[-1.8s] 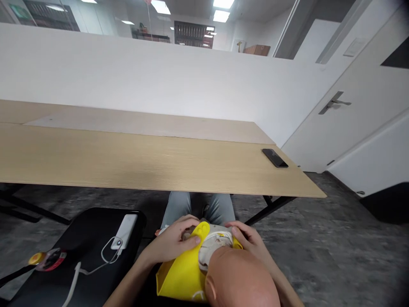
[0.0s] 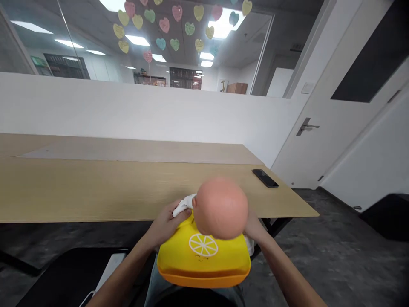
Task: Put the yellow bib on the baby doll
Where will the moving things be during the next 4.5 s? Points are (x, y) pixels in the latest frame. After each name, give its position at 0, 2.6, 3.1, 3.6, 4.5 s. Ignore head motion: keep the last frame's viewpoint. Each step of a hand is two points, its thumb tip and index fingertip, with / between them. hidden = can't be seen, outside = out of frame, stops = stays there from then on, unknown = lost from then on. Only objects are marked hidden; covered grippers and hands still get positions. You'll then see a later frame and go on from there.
baby doll: (211, 232) (200, 178) stops
yellow bib with orange pocket: (203, 253) (200, 182) stops
left hand: (191, 210)/(195, 204) (189, 163)/(186, 166) (189, 164)/(188, 165) (190, 166)/(187, 163) unknown
right hand: (227, 211)/(221, 207) (215, 157)/(215, 158) unknown

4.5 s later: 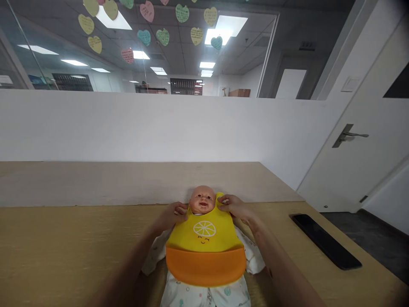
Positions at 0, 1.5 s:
right hand: (220, 209)/(219, 203) (215, 215)/(211, 211)

